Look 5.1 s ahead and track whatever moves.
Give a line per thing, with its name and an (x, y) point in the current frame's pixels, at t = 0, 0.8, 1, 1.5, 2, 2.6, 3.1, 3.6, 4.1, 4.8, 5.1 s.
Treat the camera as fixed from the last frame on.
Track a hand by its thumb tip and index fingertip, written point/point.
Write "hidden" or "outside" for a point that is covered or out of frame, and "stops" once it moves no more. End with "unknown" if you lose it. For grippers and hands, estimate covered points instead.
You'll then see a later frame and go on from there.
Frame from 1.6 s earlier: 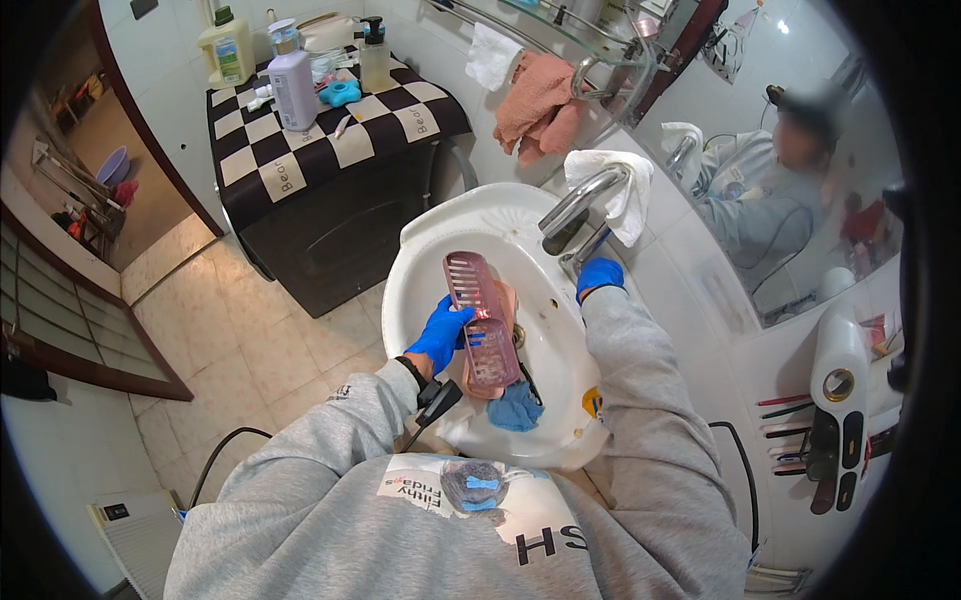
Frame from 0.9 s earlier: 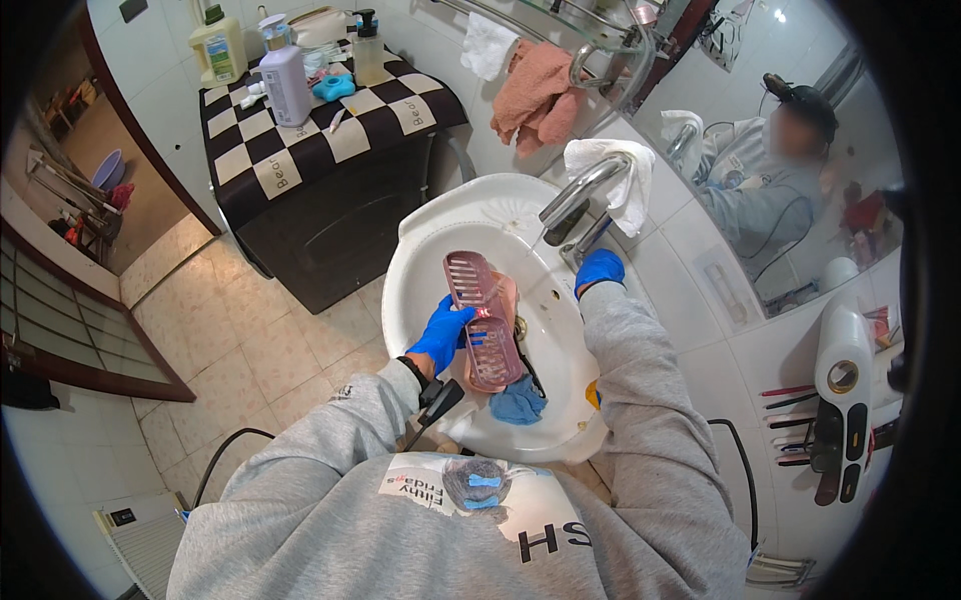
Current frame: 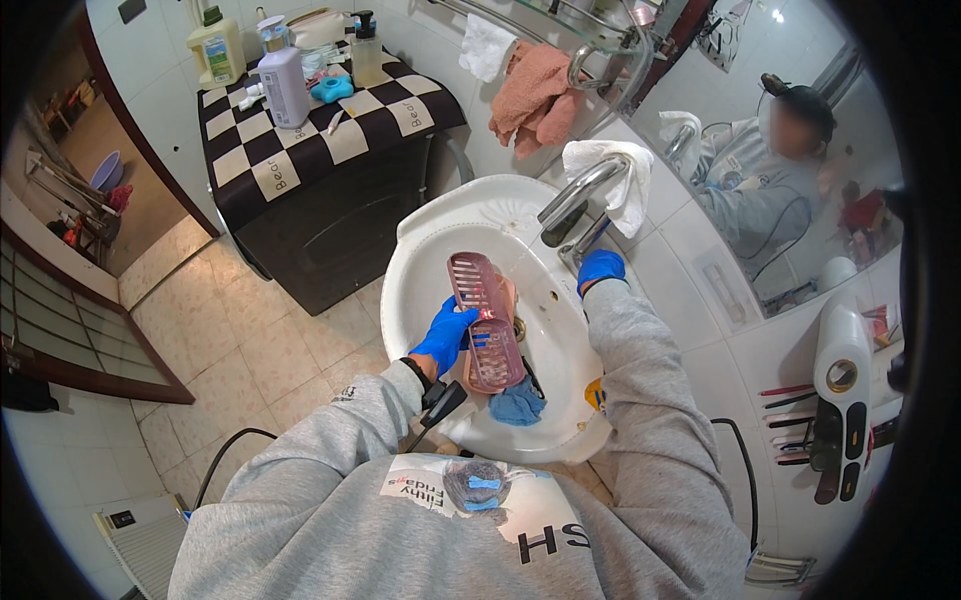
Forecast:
mauve slotted soap tray: (485, 318) (484, 318) (484, 318) (487, 317) (485, 318) (485, 319) (487, 318) (481, 317) (476, 311) (474, 288) (472, 289)
blue cleaning cloth: (517, 403) (517, 403) (517, 403) (517, 403) (517, 403) (517, 403) (517, 403) (517, 403) (523, 395) (491, 328) (492, 318)
left hand: (478, 309)/(473, 295) (476, 309)/(472, 294) (478, 309)/(472, 294) (482, 308)/(477, 293) (480, 308)/(474, 294) (479, 310)/(475, 295) (482, 308)/(476, 295) (476, 309)/(474, 295) (471, 309)/(463, 290) (475, 294)/(471, 282) (469, 286)/(471, 278)
right hand: (589, 272)/(591, 272) (591, 272)/(593, 272) (590, 274)/(593, 274) (586, 270)/(589, 269) (590, 270)/(593, 272) (588, 270)/(590, 270) (590, 270)/(592, 271) (589, 274)/(608, 258) (526, 387)/(530, 378) (479, 311)/(480, 309) (484, 305)/(488, 302)

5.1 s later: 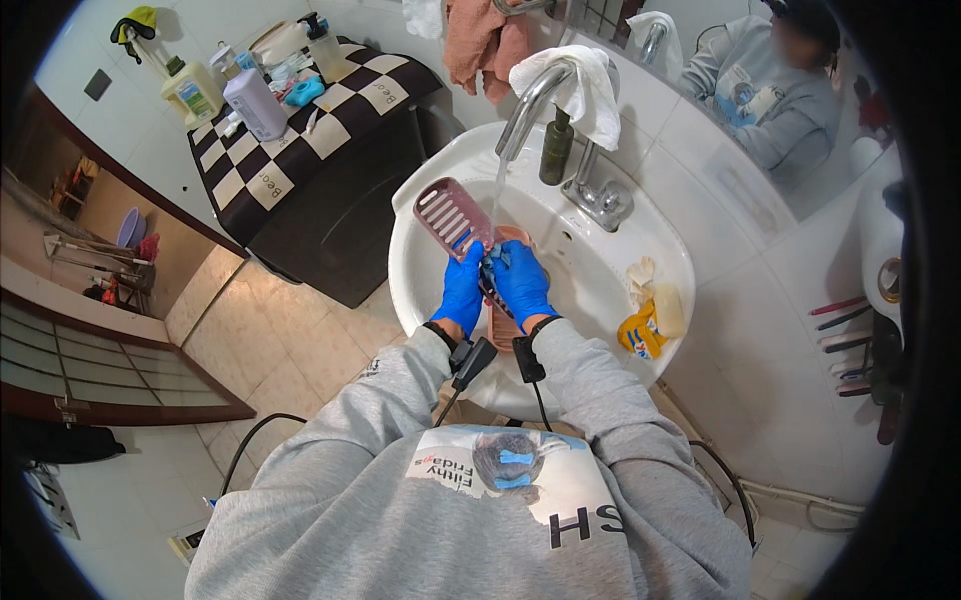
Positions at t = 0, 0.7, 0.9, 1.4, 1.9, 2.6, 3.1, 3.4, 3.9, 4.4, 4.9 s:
mauve slotted soap tray: (478, 246) (488, 244) (477, 241) (476, 235) (476, 239) (483, 258) (503, 272) (488, 262) (502, 266) (497, 277) (496, 278)
blue cleaning cloth: (494, 270) (509, 242) (492, 243) (521, 263) (525, 266) (496, 251) (521, 197) (512, 229) (506, 228) (505, 243) (508, 255)
left hand: (472, 244)/(476, 236) (480, 238)/(504, 238) (472, 236)/(503, 236) (456, 226)/(483, 223) (457, 228)/(479, 224) (484, 260)/(492, 251) (495, 258)/(505, 249) (479, 251)/(487, 244) (498, 252)/(505, 246) (490, 260)/(499, 252) (491, 258)/(501, 252)
right hand: (493, 260)/(497, 256) (502, 230)/(512, 227) (491, 247)/(498, 241) (497, 283)/(494, 262) (512, 286)/(506, 269) (500, 239)/(507, 236) (511, 210)/(511, 200) (512, 248)/(498, 230) (511, 218)/(518, 219) (514, 228)/(519, 230) (514, 240)/(510, 249)

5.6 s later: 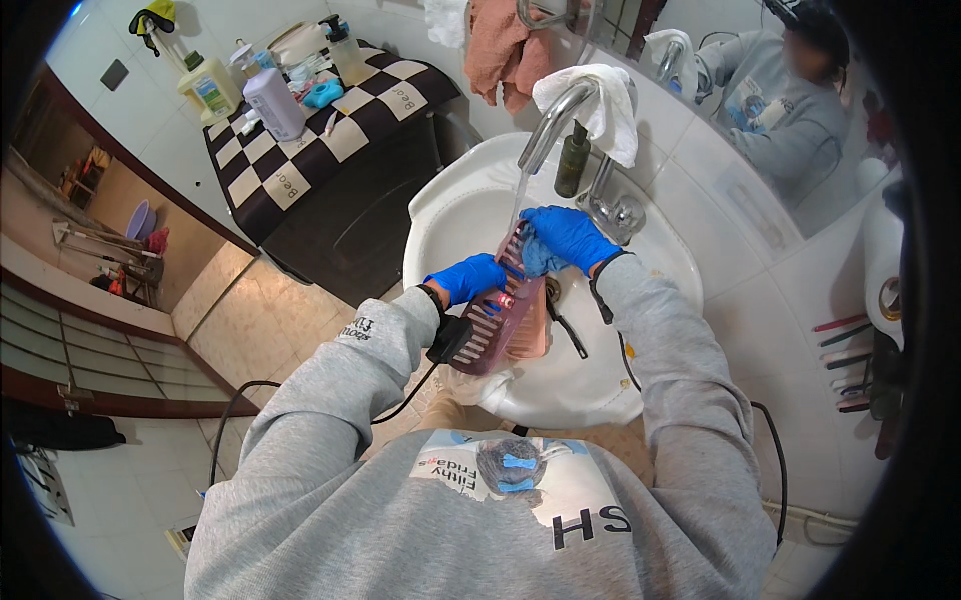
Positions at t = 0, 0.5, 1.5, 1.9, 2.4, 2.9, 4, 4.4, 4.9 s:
mauve slotted soap tray: (502, 300) (503, 293) (512, 262) (519, 267) (527, 269) (515, 253) (488, 231) (491, 249) (495, 253)
blue cleaning cloth: (539, 252) (536, 248) (526, 258) (533, 284) (549, 243) (529, 273) (527, 287) (544, 290) (545, 292)
left hand: (504, 281)/(508, 283) (504, 275)/(510, 270) (508, 247)/(514, 240) (517, 254)/(526, 241) (523, 257)/(532, 241) (507, 240)/(514, 227) (478, 222)/(480, 213) (480, 242)/(503, 246) (485, 250)/(505, 250)
right hand: (533, 227)/(532, 224) (538, 226)/(541, 227) (533, 232)/(520, 241) (541, 234)/(527, 240) (550, 220)/(549, 228) (532, 263)/(531, 253) (525, 275)/(522, 275) (551, 250)/(546, 256) (555, 252)/(556, 257)

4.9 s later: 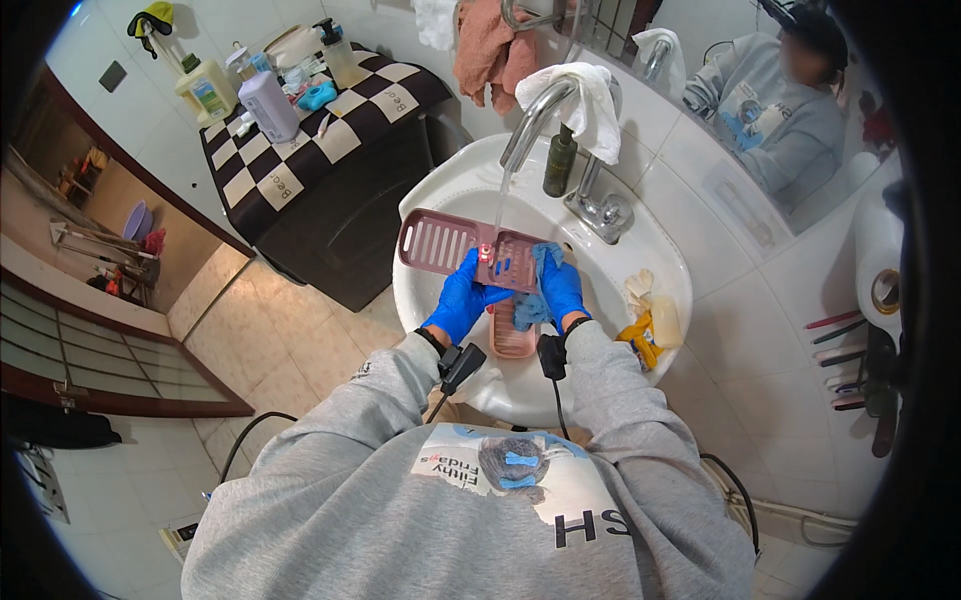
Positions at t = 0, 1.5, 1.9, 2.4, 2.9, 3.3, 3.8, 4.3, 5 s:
mauve slotted soap tray: (483, 252) (485, 249) (485, 253) (490, 255) (484, 237) (479, 244) (474, 239) (484, 241) (490, 231)
blue cleaning cloth: (535, 291) (521, 267) (526, 275) (509, 281) (566, 309) (571, 359) (562, 371) (549, 376) hidden
white wipe: (482, 393) (482, 393) (482, 393) (482, 393) (482, 393) (482, 393) (482, 393) (512, 348) (498, 253)
left hand: (474, 250)/(494, 249) (477, 254)/(498, 254) (481, 258)/(497, 255) (483, 257)/(500, 256) (475, 241)/(492, 240) (470, 244)/(486, 244) (465, 238)/(482, 238) (474, 239)/(495, 242) (479, 230)/(496, 232)
right hand: (544, 251)/(546, 257) (511, 305)/(513, 260) (522, 312)/(521, 266) (509, 292)/(501, 269) (579, 285)/(568, 274) (586, 374)/(586, 369) (552, 384)/(566, 367) (530, 341)/(543, 336) (498, 270)/(500, 260)

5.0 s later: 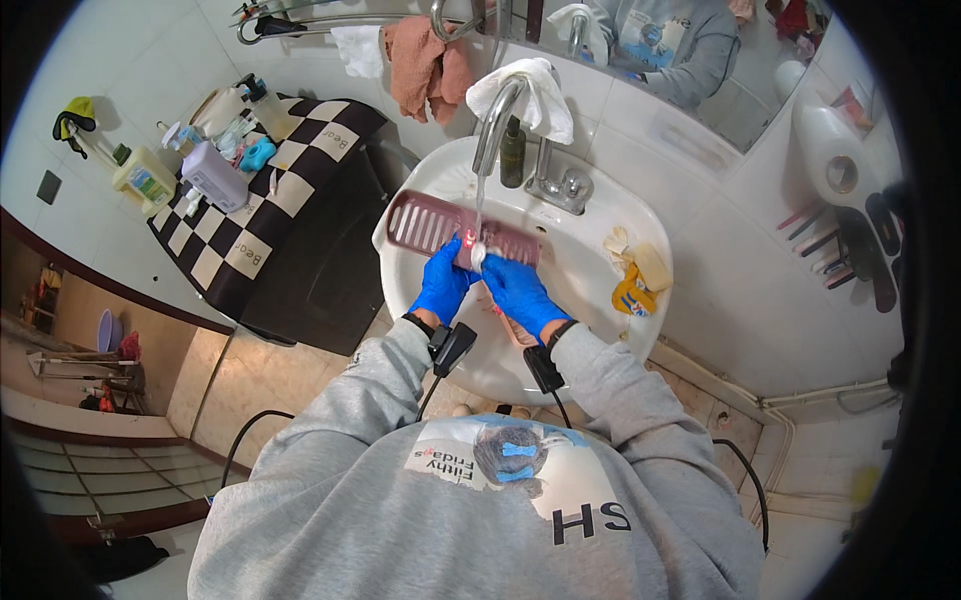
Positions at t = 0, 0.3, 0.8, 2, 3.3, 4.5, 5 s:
white wipe: (479, 255) (493, 244) (478, 256) (495, 247) (485, 224) (477, 236) (464, 277)
left hand: (455, 239)/(470, 236) (469, 246)/(482, 240) (459, 246)/(473, 238) (473, 245)/(487, 242) (474, 236)/(491, 240) (463, 243)/(482, 243) (449, 229)/(469, 254)
right hand: (485, 271)/(482, 261) (494, 246)/(496, 241) (480, 262)/(479, 252) (504, 251)/(503, 243) (478, 239)/(484, 233) (476, 252)/(483, 239) (458, 263)/(451, 259)

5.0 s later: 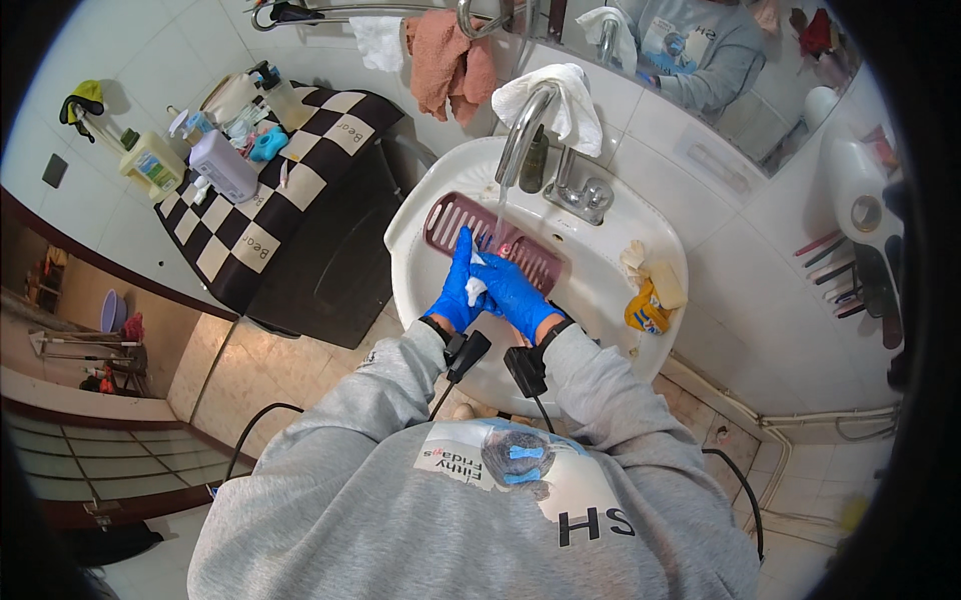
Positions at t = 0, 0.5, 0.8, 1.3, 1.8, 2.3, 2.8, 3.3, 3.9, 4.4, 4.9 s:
mauve slotted soap tray: (493, 244) (491, 244) (487, 234) (486, 235) (494, 242) (477, 228) (488, 238) (483, 242) (470, 220) (478, 228) (479, 228)
white wipe: (476, 282) (477, 278) (508, 265) (500, 264) (484, 263) (511, 259) (527, 264) (502, 267) (501, 279) (509, 297) (505, 290)
left hand: (464, 233)/(483, 260) (457, 231)/(482, 261) (447, 225)/(483, 228) (461, 229)/(480, 225) (473, 241)/(487, 248) (455, 232)/(472, 226) (464, 238)/(479, 231) (456, 240)/(473, 231) (469, 235)/(480, 225) (476, 242)/(485, 233) (478, 240)/(489, 231)
right hand: (472, 269)/(465, 264) (474, 274)/(473, 263) (506, 272)/(511, 264) (500, 273)/(503, 260) (487, 273)/(488, 258) (515, 265)/(520, 257) (517, 260)/(520, 256) (501, 273)/(499, 266) (506, 286)/(511, 281) (514, 305)/(512, 294) (516, 298)/(508, 288)

